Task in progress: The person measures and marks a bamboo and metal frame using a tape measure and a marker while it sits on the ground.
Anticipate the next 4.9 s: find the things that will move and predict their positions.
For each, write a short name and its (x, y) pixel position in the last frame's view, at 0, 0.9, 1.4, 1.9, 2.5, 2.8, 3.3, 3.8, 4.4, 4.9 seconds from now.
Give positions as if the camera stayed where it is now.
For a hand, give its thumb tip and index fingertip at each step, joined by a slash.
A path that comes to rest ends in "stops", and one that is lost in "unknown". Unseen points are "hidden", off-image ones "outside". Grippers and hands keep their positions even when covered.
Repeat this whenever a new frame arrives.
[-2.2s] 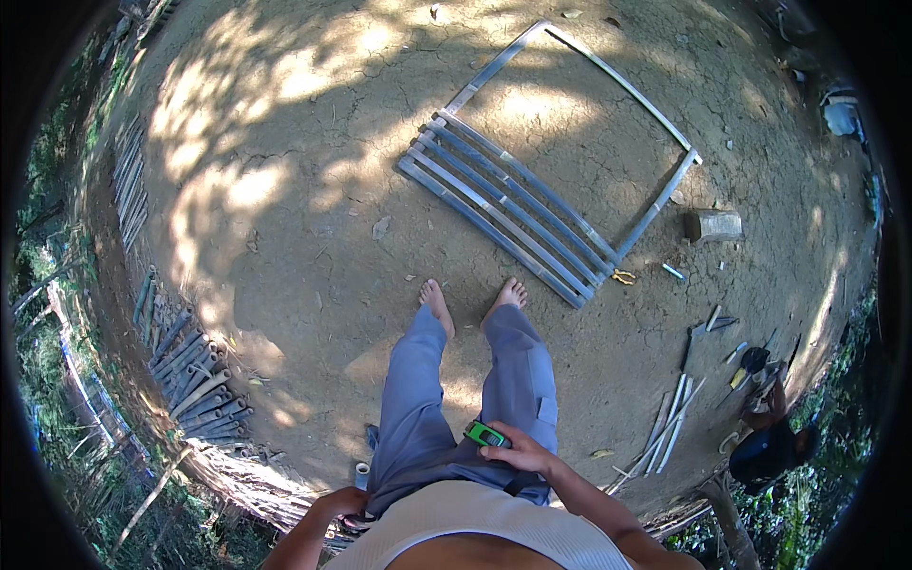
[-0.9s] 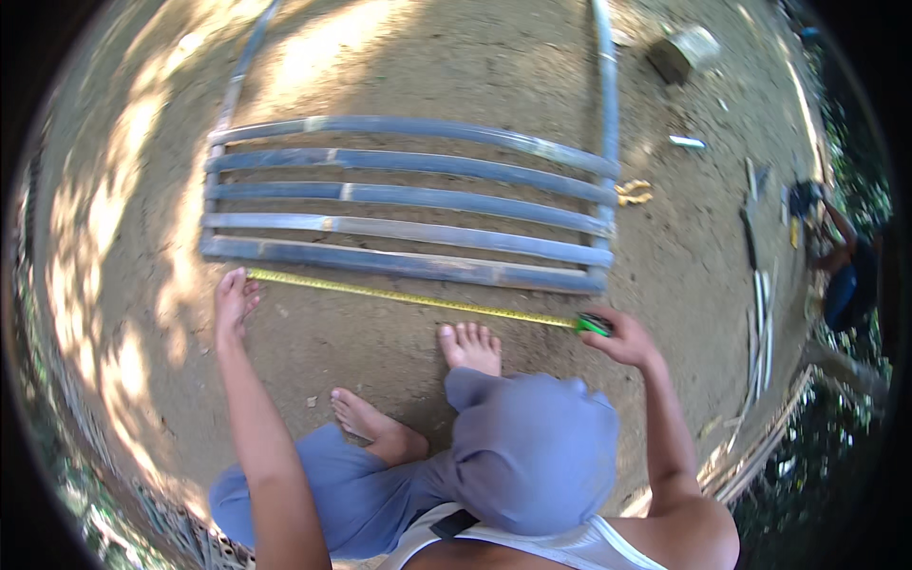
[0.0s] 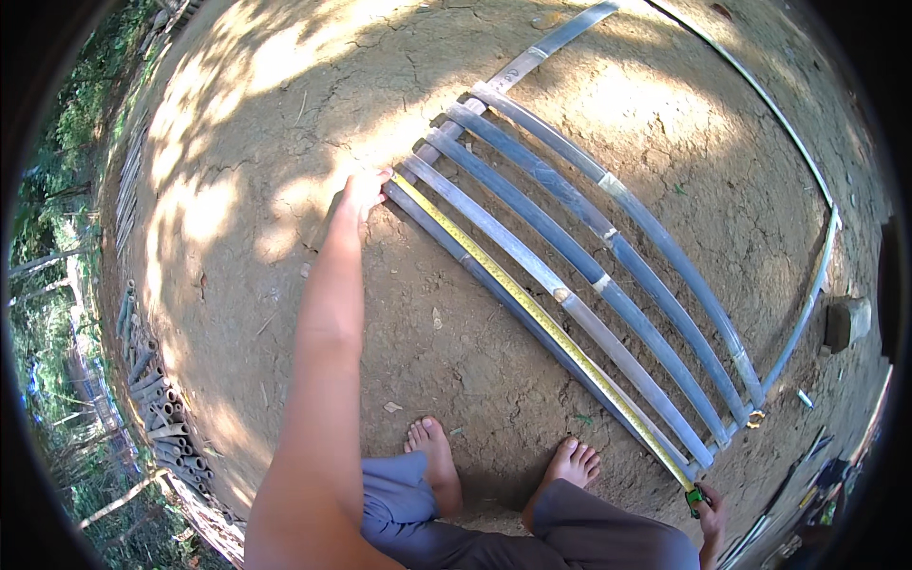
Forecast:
green tape measure: (695, 497) (699, 488) (698, 488) (698, 488) (697, 489) (703, 494) (691, 522) (669, 503) (660, 498) (656, 485)
slatted bamboo frame: (627, 204) (627, 204) (627, 204) (627, 204) (627, 204) (627, 204) (627, 204) (634, 210) (623, 201) (396, 140)
left hand: (393, 171)/(389, 171) (360, 158)/(361, 162) (360, 159)/(362, 164) (359, 158)/(361, 163) (365, 162)/(366, 165) (352, 166)/(356, 165) (562, 321)/(549, 330) (610, 381)/(604, 386) (560, 335)/(554, 343) (282, 196)/(282, 194)
right hand: (695, 504)/(698, 488) (692, 496)/(697, 476) (692, 495)/(696, 475) (693, 495)/(697, 474) (691, 495)/(696, 477) (694, 502)/(703, 484) (687, 528)/(693, 512) (673, 513)/(673, 492) (664, 505)/(666, 483) (658, 496)/(659, 473)

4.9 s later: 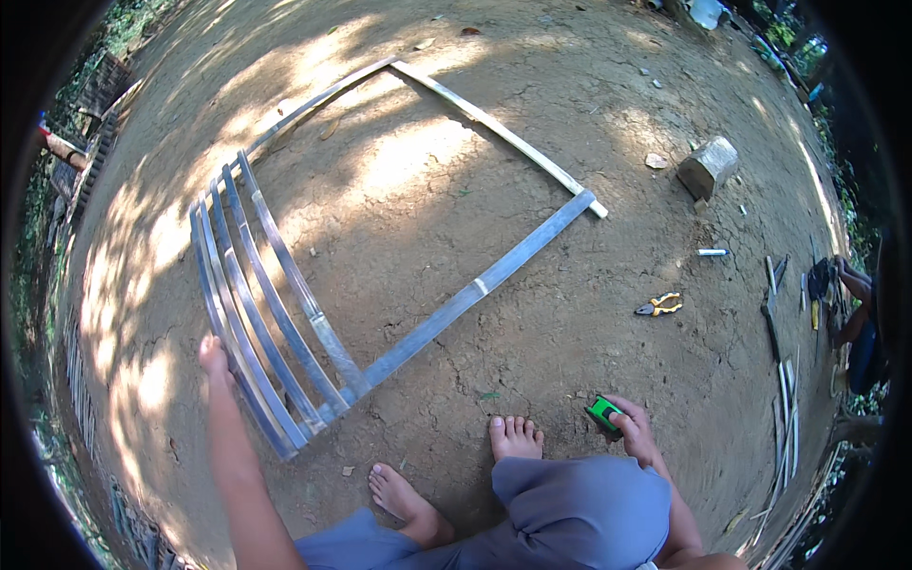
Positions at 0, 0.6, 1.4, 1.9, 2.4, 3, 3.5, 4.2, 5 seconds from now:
green tape measure: (604, 413) (395, 417) (518, 256) (543, 237) (585, 218) stops
left hand: (224, 333)/(224, 334) (382, 429)/(391, 426) (284, 428)/(289, 428) (292, 424)/(294, 425) (286, 430)/(288, 430) stops
right hand: (612, 419)/(601, 402) (389, 444)/(393, 411) (559, 236)/(559, 232) (575, 227)/(575, 221) (590, 222)/(594, 209) (589, 222)/(592, 208) (589, 220)/(591, 205) (591, 219)/(593, 200) (590, 221)/(597, 195)

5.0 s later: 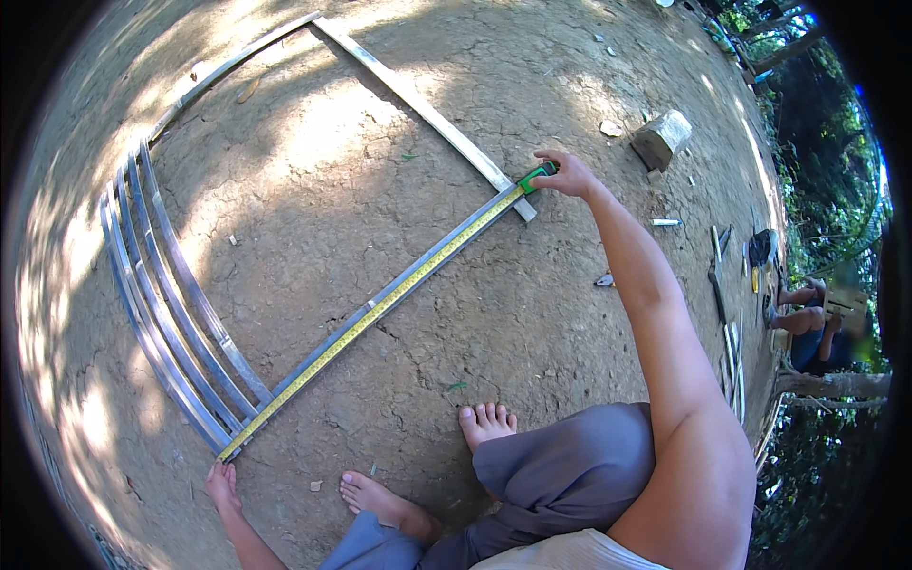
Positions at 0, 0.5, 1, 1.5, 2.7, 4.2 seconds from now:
green tape measure: (534, 178) (538, 178) (532, 177) (537, 179) (510, 164) (523, 185)
right hand: (533, 184)/(536, 156) (537, 195)/(544, 158) (533, 195)/(538, 156) (536, 196)/(543, 153) (606, 344)/(608, 327) (417, 332)/(383, 315)

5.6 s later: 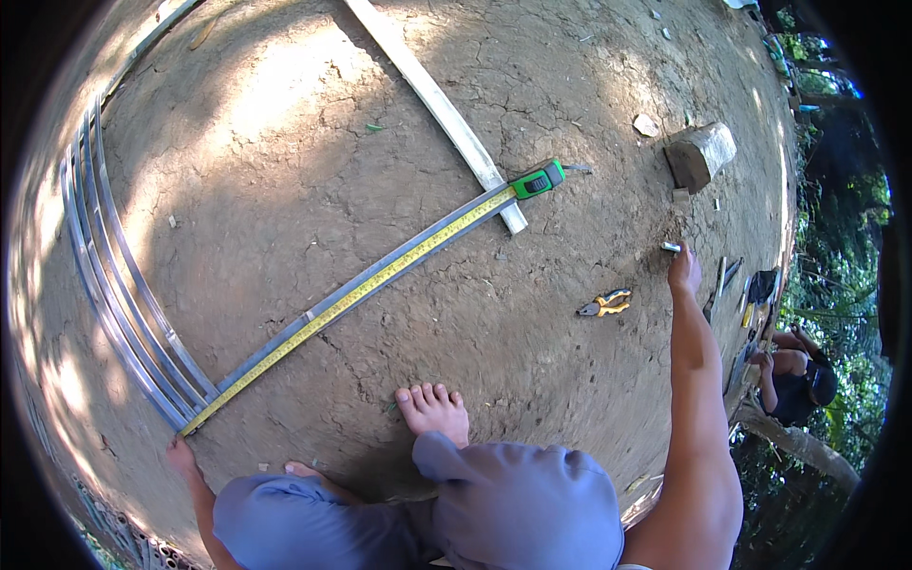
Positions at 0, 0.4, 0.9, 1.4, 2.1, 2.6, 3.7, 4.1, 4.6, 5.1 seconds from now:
green tape measure: (536, 181) (549, 184) (550, 164) (444, 300) (198, 409) (199, 419) (212, 427) (207, 431) (201, 415) (207, 391)
white marker pen: (671, 247) (680, 226) (266, 353) (157, 451) (202, 393) (182, 422) (182, 429) (175, 423) (198, 409) (198, 399)
left hand: (176, 436)/(174, 436) (179, 434)/(181, 433) (183, 419)/(174, 417) (189, 414)/(187, 413) (185, 430)/(187, 434) (186, 425)/(176, 420) (189, 427)/(190, 428) (180, 428)/(187, 428) (178, 427)/(183, 423) (183, 429)/(184, 420)
right hand: (678, 260)/(678, 248) (670, 239)/(672, 233) (298, 320)/(296, 298) (168, 418)/(164, 409) (218, 386)/(220, 376) (195, 409)/(197, 396) (188, 408)/(201, 403) (186, 407)/(191, 397) (212, 397)/(210, 388) (213, 391)/(213, 380)

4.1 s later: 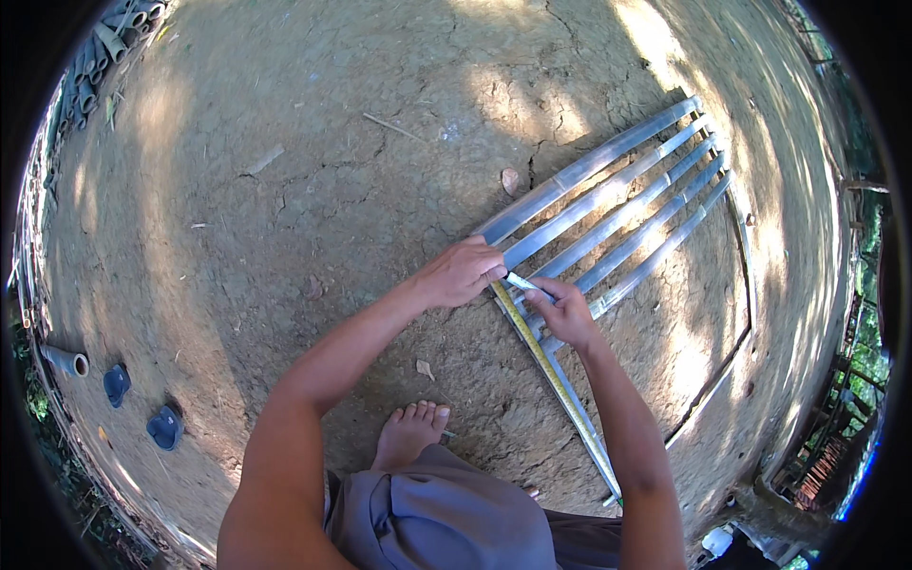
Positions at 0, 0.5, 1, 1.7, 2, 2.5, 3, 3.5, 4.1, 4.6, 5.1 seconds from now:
green tape measure: (549, 368) (498, 301) (497, 291) (558, 399) (605, 489) (580, 457) stops
white marker pen: (526, 285) (529, 316) (534, 312) (674, 385) (653, 514) (622, 513) (602, 510) stops
left hand: (504, 274)/(490, 273) (507, 273)/(499, 270) (454, 231)/(457, 227) (428, 216)/(423, 211) (424, 186)/(418, 182) (403, 158)/(398, 159) stops
right hand: (527, 293)/(528, 295) (523, 322)/(529, 319) (524, 321)/(531, 320) (667, 402)/(672, 386) (646, 514)/(650, 513) (615, 515)/(622, 512) (601, 510)/(605, 507) stops

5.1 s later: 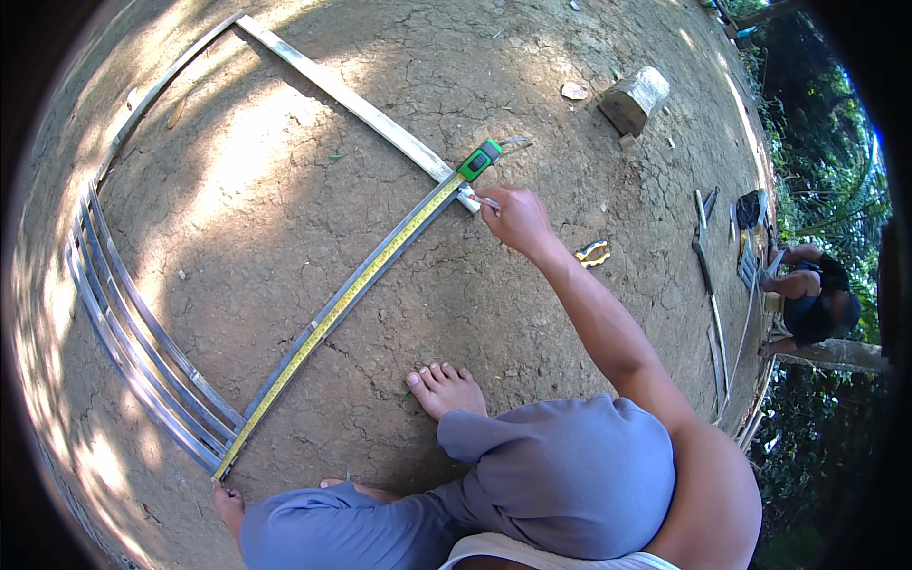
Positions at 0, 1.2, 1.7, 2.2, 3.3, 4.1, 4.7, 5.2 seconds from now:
green tape measure: (479, 160) (472, 171) (464, 195) (523, 155) (532, 146) stops
slatted bamboo frame: (135, 306) (135, 306) (135, 306) (135, 306) (96, 374) (74, 239) (119, 236) (113, 225)
white marker pen: (487, 202) (493, 155) (507, 167) (541, 140) (315, 87) (305, 343) (527, 196) (557, 138)
left hand: (212, 479)/(219, 482) (222, 469)/(226, 470) (151, 452)/(157, 452) (316, 337)/(335, 352) (206, 448)/(223, 444) (298, 390)/(268, 367) (285, 506)/(260, 495) (363, 322)/(342, 309)
right hand: (488, 205)/(483, 197) (503, 168)/(478, 147) (515, 189)/(497, 158) (530, 150)/(531, 146) (309, 107)/(308, 115) (283, 338)/(281, 330) (513, 197)/(513, 195) (530, 158)/(549, 147)

